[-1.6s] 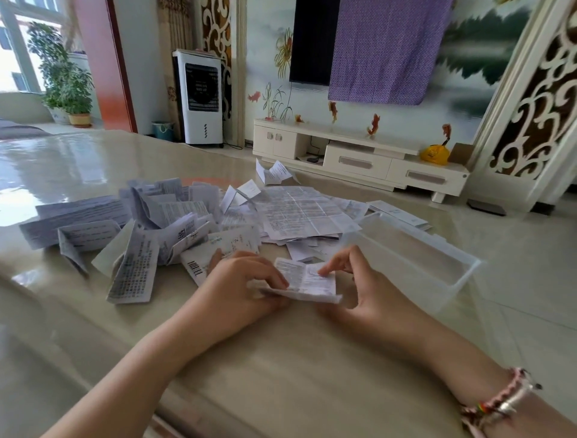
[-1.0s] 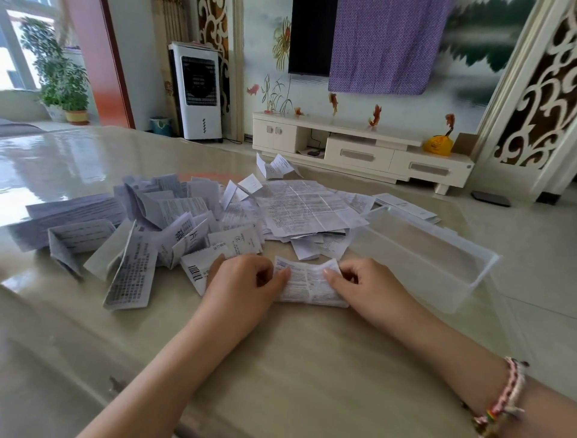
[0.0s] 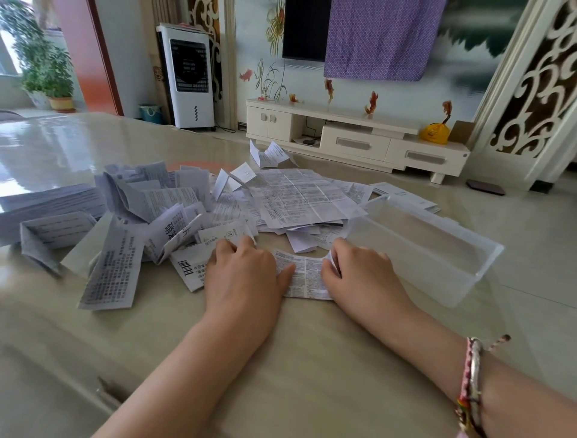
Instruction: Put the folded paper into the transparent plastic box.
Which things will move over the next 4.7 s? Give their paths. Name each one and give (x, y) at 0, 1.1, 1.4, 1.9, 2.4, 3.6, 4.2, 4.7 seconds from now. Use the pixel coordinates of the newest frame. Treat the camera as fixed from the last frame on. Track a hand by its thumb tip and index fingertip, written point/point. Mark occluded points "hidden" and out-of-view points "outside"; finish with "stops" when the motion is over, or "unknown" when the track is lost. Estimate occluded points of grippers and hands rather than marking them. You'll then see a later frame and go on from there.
small printed paper leaflet: (306, 276) (304, 279) (300, 270) (320, 285) (315, 287) (252, 228) (228, 231) hidden
folded leaflet with barcode: (206, 254) (206, 254) (206, 254) (206, 254) (206, 254) (181, 259) (199, 261) (173, 230)
left hand: (292, 258)/(260, 274) (316, 289)/(301, 273) (314, 280)/(309, 271) (324, 315)/(310, 304) (309, 292)/(292, 272) (196, 226)/(215, 216) (213, 225)/(221, 212) (240, 256)/(247, 232)
right hand: (324, 252)/(337, 261) (312, 296)/(308, 284) (328, 290)/(314, 277) (328, 277)/(318, 269) (308, 292)/(304, 245) (261, 226)/(256, 222) (276, 240)/(231, 236) (318, 217)/(310, 205)

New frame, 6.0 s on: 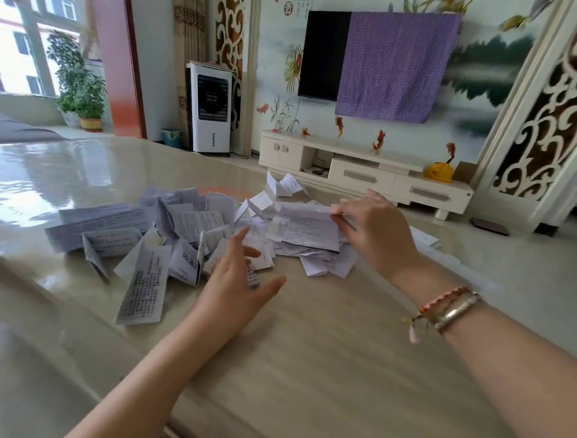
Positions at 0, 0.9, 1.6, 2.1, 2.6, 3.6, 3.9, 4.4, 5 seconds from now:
large printed leaflet with bold title: (307, 226) (325, 252) (322, 298) (324, 301) (325, 301) (331, 297) (323, 294) (322, 289) (310, 297)
left hand: (285, 275)/(251, 221) (277, 274)/(286, 265) (280, 281)/(275, 269) (283, 277)/(290, 269) (288, 269)/(292, 257) (316, 301)/(293, 272) (301, 296)/(293, 273) (302, 293)/(297, 284) (287, 290)/(288, 250)
right hand: (333, 217)/(331, 214) (381, 277)/(374, 266) (364, 292)/(380, 307) (374, 282)/(378, 286) (375, 282)/(379, 275) (376, 312)/(366, 290) (324, 331)/(323, 287) (355, 295)/(351, 309) (340, 274)/(344, 263)

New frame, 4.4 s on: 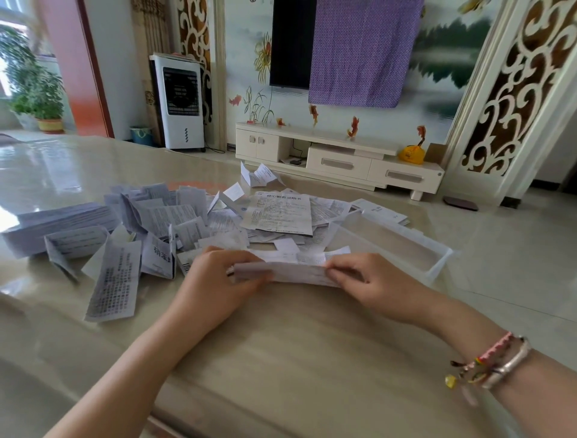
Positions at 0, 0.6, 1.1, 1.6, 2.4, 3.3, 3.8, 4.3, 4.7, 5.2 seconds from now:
large printed leaflet with bold title: (294, 269) (285, 278) (286, 280) (292, 280) (295, 280) (284, 284) (292, 286) (291, 284) (287, 283) (286, 287)
left hand: (275, 275)/(270, 267) (262, 274)/(260, 235) (270, 277)/(267, 261) (282, 283)/(287, 263) (277, 284)/(301, 281) (278, 272)/(268, 254) (286, 283)/(277, 257) (283, 281)/(273, 254) (284, 280)/(272, 252) (284, 278)/(276, 246)
right hand: (325, 272)/(322, 285) (312, 255)/(316, 244) (308, 268)/(303, 260) (306, 292)/(300, 257) (332, 262)/(327, 263) (283, 268)/(289, 248) (293, 262)/(301, 258) (291, 260)/(294, 248) (295, 266)/(289, 247) (285, 256)/(297, 266)

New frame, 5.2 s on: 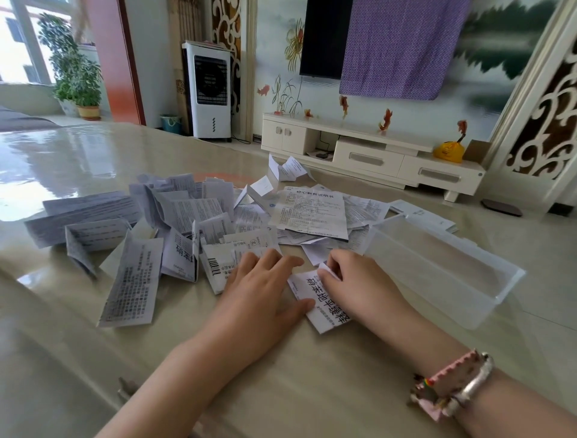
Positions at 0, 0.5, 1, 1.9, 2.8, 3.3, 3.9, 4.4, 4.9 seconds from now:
large printed leaflet with bold title: (319, 300) (319, 300) (323, 299) (327, 300) (320, 287) (313, 284) (307, 290) stops
left hand: (318, 292)/(310, 252) (317, 289)/(313, 264) (319, 292)/(309, 270) (336, 332)/(311, 272) (310, 282)/(318, 280) (299, 264)/(285, 284) (293, 268)/(296, 268) (303, 282)/(295, 284) (329, 301)/(300, 276)
right hand: (318, 263)/(332, 276) (319, 260)/(331, 268) (316, 306)/(344, 295) (364, 300)/(359, 283) (343, 303)/(323, 293) (309, 265)/(321, 286) (310, 267)/(319, 265) (328, 280)/(334, 263) (340, 272)/(328, 269)

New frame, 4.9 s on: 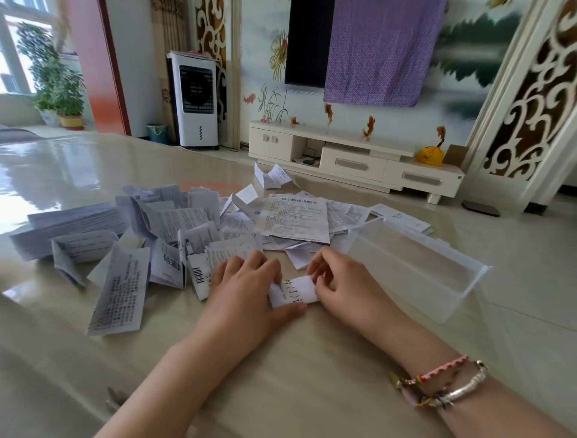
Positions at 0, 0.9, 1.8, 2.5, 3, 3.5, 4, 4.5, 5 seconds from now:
large printed leaflet with bold title: (294, 292) (265, 269) hidden (268, 264) stops
off-white leaflet with blank back: (295, 218) (285, 209) (323, 284) (322, 328) (318, 333) (316, 339) (323, 331) (314, 318) (314, 314)
folded leaflet with barcode: (215, 261) (198, 245) (214, 254) stops
left hand: (311, 302)/(283, 279) (277, 278)/(272, 240) (270, 255)/(282, 266) (291, 307)/(288, 290) (296, 319)/(283, 296) (299, 333)/(278, 299) (296, 335)/(279, 295) (281, 273)/(272, 292) (276, 272)/(272, 289)
right hand: (321, 274)/(310, 271) (338, 232)/(318, 215) (357, 287)/(351, 273) (340, 286)/(335, 273) (330, 294)/(332, 280) (321, 298)/(331, 283) (300, 292)/(318, 286) (304, 275)/(308, 278) (311, 277)/(313, 275)

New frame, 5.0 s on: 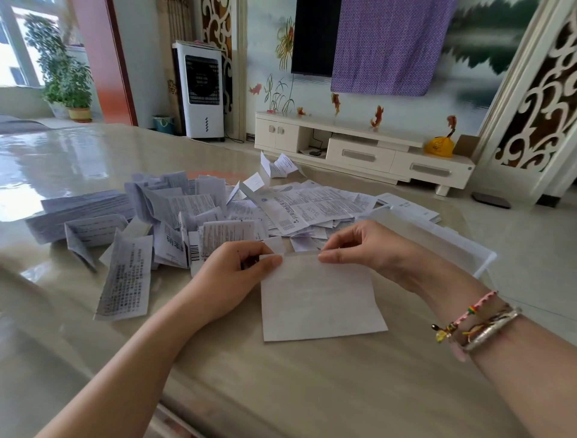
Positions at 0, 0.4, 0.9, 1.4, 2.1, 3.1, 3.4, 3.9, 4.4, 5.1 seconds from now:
off-white leaflet with blank back: (320, 298) (320, 291) (321, 292) (322, 291) (315, 294) (311, 299) (317, 293) (331, 294) (322, 294) (332, 292)
left hand: (282, 256)/(278, 273) (279, 261)/(274, 272) (279, 257)/(265, 275) (276, 273)/(292, 259) (307, 298)/(289, 282) (310, 295)/(293, 283) (312, 286)/(295, 277) (323, 306)/(296, 276) (324, 311)/(297, 279) (331, 315)/(299, 278)
right hand: (317, 262)/(319, 260) (313, 263)/(317, 257) (315, 262)/(314, 257) (313, 266)/(312, 262) (315, 303)/(326, 254) (332, 286)/(315, 264) (354, 307)/(330, 287) (396, 315)/(385, 296) (363, 327)/(345, 307) (349, 320)/(353, 290)

